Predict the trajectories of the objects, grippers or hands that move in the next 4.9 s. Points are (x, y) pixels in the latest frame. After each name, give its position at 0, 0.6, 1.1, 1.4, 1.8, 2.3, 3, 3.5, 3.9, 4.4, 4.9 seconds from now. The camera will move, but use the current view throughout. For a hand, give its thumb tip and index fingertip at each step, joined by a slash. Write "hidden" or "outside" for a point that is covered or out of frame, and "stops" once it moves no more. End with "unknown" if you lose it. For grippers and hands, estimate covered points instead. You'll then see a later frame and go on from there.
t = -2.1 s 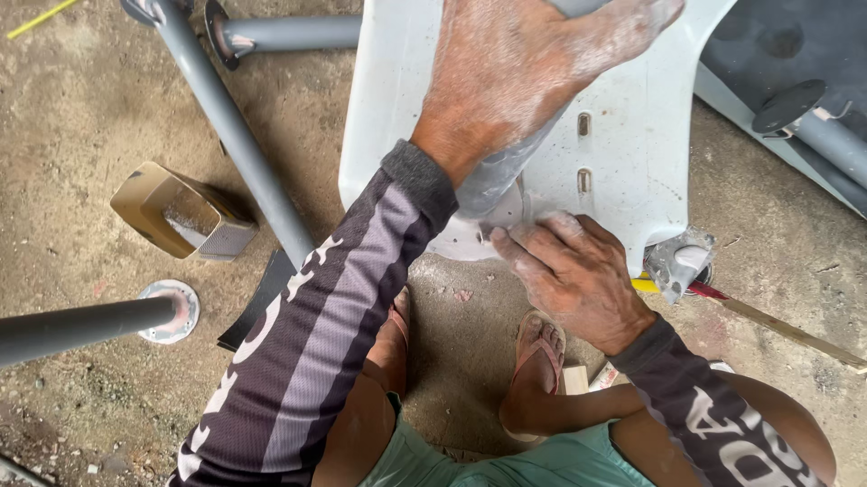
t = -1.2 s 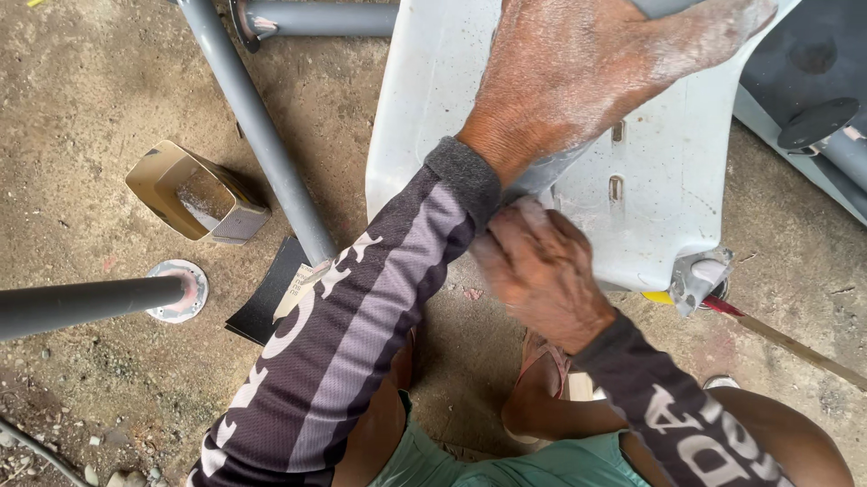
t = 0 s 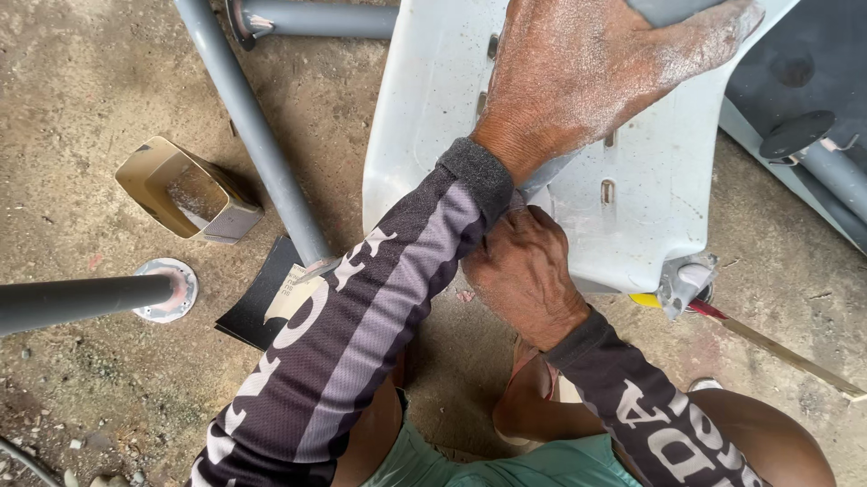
large gray metal pipe with flange: (562, 156) (674, 11) (554, 136) outside outside outside outside outside outside outside outside
left hand: (694, 103)/outside (699, 111)/outside (656, 43)/outside (664, 22)/outside (662, 9)/outside (666, 11)/outside (684, 19)/outside (689, 19)/outside (692, 24)/outside (689, 27)/outside (689, 31)/outside
right hand: (496, 254)/(494, 245) (516, 242)/(508, 235) (501, 243)/(493, 216) (497, 240)/(488, 201) (496, 221)/(479, 191) (486, 213)/(469, 183) (499, 213)/(486, 188) (498, 216)/(482, 189) (503, 216)/(491, 194) (503, 217)/(482, 191) (503, 220)/(482, 193)

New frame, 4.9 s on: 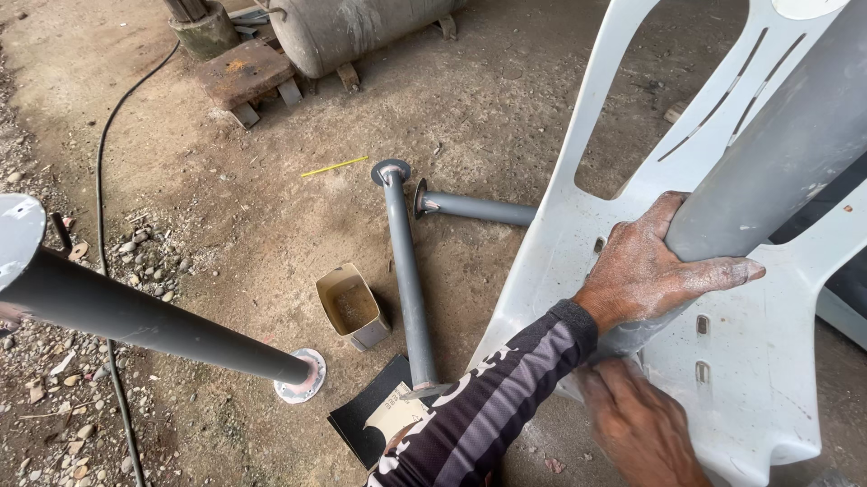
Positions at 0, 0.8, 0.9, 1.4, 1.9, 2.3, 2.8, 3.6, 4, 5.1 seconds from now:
large gray metal pipe with flange: (752, 183) (752, 178) (754, 179) (757, 184) (756, 180) (760, 178) (751, 174) (752, 177) (746, 174) (758, 164)
left hand: (760, 277)/(703, 208) (757, 275)/(701, 209) (753, 277)/(697, 210) (764, 277)/(707, 208) (759, 278)/(704, 210) (759, 275)/(704, 210) (755, 270)/(703, 209) (748, 274)/(705, 211) (743, 273)/(701, 212) (751, 270)/(702, 206)
right hand: (607, 402)/(587, 371) (614, 426)/(602, 383) (609, 424)/(596, 380) (620, 420)/(609, 373) (598, 405)/(588, 370) (600, 408)/(590, 377) (604, 403)/(589, 371) (605, 410)/(588, 373) (606, 413)/(585, 375) (584, 383)/(572, 364)

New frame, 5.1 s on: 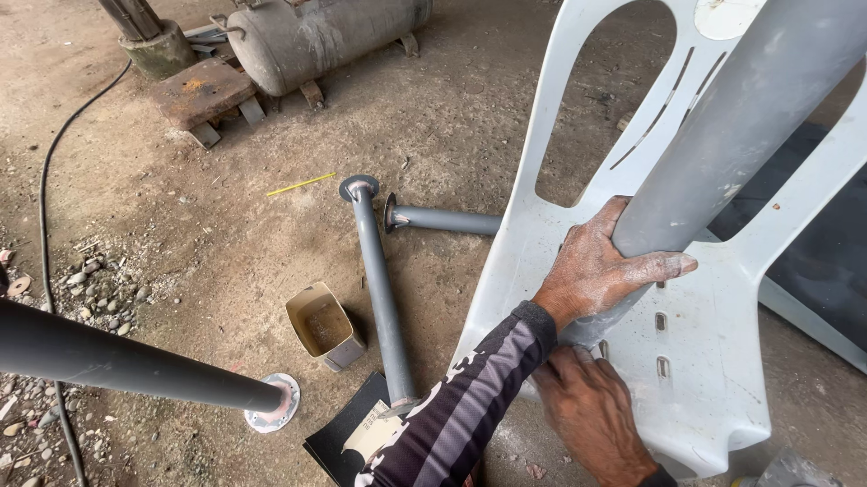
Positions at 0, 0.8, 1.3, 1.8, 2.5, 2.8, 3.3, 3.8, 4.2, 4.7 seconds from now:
large gray metal pipe with flange: (694, 173) (697, 172) (644, 225) (622, 311) (699, 187) (689, 179) (689, 180) (690, 191) (697, 177) (699, 174)
left hand: (695, 270)/(650, 213) (698, 270)/(652, 212) (684, 257)/(653, 203) (678, 256)/(655, 226) (702, 274)/(654, 215) (689, 274)/(649, 221) stops
right hand: (556, 387)/(544, 369) (563, 386)/(550, 369) (571, 384)/(559, 358) (579, 381)/(570, 355) (587, 407)/(566, 375) (563, 390)/(547, 370) (566, 398)/(551, 373) (573, 411)/(556, 384) (560, 394)/(549, 384) (569, 400)/(551, 376)

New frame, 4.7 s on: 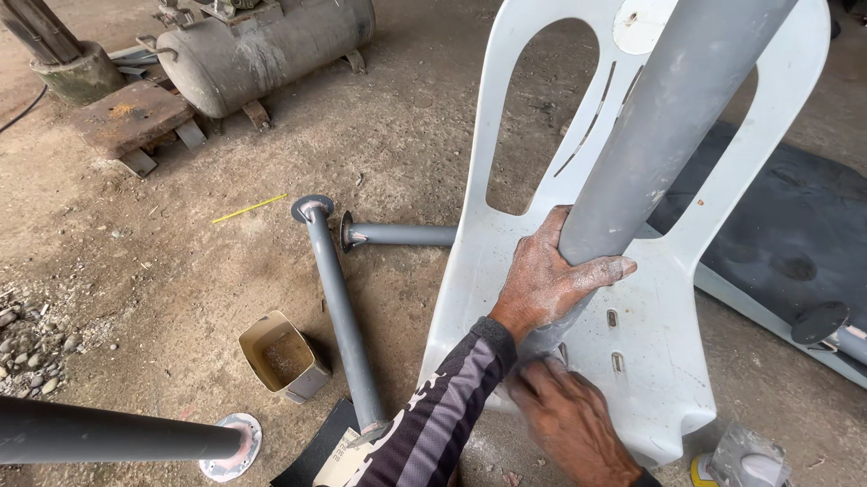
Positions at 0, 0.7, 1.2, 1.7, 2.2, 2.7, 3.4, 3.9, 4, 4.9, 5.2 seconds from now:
large gray metal pipe with flange: (629, 176) (620, 235) (613, 244) (615, 244) (613, 208) (622, 190) (625, 181) (594, 224) (590, 230) (625, 218) (611, 235)
small folded piece of sandpaper: hidden (570, 413) (524, 402) (582, 393) hidden hidden (520, 383) (537, 381) (538, 378) (525, 397) (526, 400)
left hand: (633, 269)/(593, 225) (655, 286)/(603, 207) (648, 287)/(610, 214) (652, 288)/(611, 221) (642, 277)/(594, 220) (638, 272)/(591, 218) (635, 268)/(588, 214) (630, 263)/(591, 214) (627, 260)/(591, 211) (648, 278)/(605, 206) (643, 286)/(604, 217)
right hand: (534, 402)/(515, 380) (614, 460)/(588, 413) (552, 420)/(532, 394) (619, 419)/(591, 390) (534, 422)/(511, 395) (542, 415)/(512, 382) (560, 407)/(526, 373) (563, 398)/(543, 367) (563, 394)/(545, 366) (559, 433)/(531, 395) (573, 420)/(550, 395)

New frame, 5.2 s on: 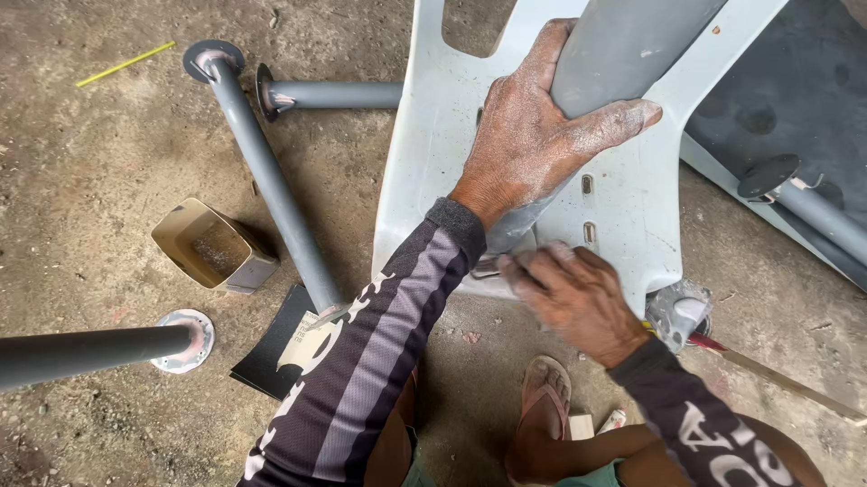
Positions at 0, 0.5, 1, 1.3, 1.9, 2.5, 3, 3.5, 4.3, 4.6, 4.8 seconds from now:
large gray metal pipe with flange: (612, 57) (604, 65) (610, 69) (625, 63) (578, 28) outside outside outside outside outside outside
small folded piece of sandpaper: (489, 266) (501, 271) (512, 275) (519, 277) hidden hidden hidden (496, 253) (473, 245) (481, 237) (485, 233)
left hand: (647, 126)/(603, 33) (646, 127)/(601, 27) (650, 128)/(597, 26) (668, 113)/(603, 19) (616, 118)/(565, 54) (605, 118)/(559, 46) (632, 109)/(574, 45) (629, 100)/(574, 52) (585, 96)/(533, 49) (607, 85)/(541, 27) (605, 91)/(546, 38)
right hand: (536, 281)/(515, 259) (489, 287)/(475, 268) (518, 290)/(501, 270) (552, 301)/(536, 263) (462, 298)/(458, 283) (461, 301)/(457, 277) (486, 279)/(468, 253) (550, 280)/(510, 246) (518, 258)/(489, 234) (522, 262)/(499, 219) (523, 251)/(508, 218)

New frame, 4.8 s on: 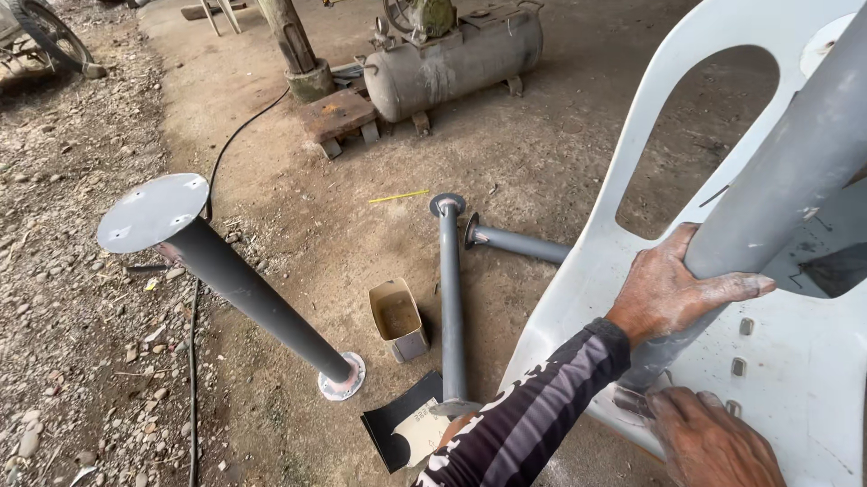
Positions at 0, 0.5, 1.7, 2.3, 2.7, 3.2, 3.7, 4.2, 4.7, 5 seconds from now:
large gray metal pipe with flange: (761, 203) (758, 256) (802, 223) (805, 224) (805, 221) (789, 254) (787, 276) (781, 284) (787, 287) (794, 293)
small folded piece of sandpaper: (633, 402) hidden hidden (634, 416) (632, 413) (642, 422) (730, 458) (656, 426) (720, 458) (684, 455)
left hand: (766, 290)/(719, 245) (779, 299)/(746, 252) (798, 306)/(749, 258) (798, 305)/(749, 258) (802, 304)/(749, 261) (812, 317)/(762, 253) (823, 327)/(779, 261) (813, 329)/(783, 276) (819, 333)/(790, 268) (841, 333)/(790, 281)
right hand: (673, 438)/(662, 397) (673, 463)/(657, 423) (641, 426)/(628, 412) (658, 445)/(643, 415) (663, 446)/(642, 414) (670, 460)/(650, 425) outside/(752, 471) (662, 464)/(653, 411) outside/(735, 458) outside/(711, 459)

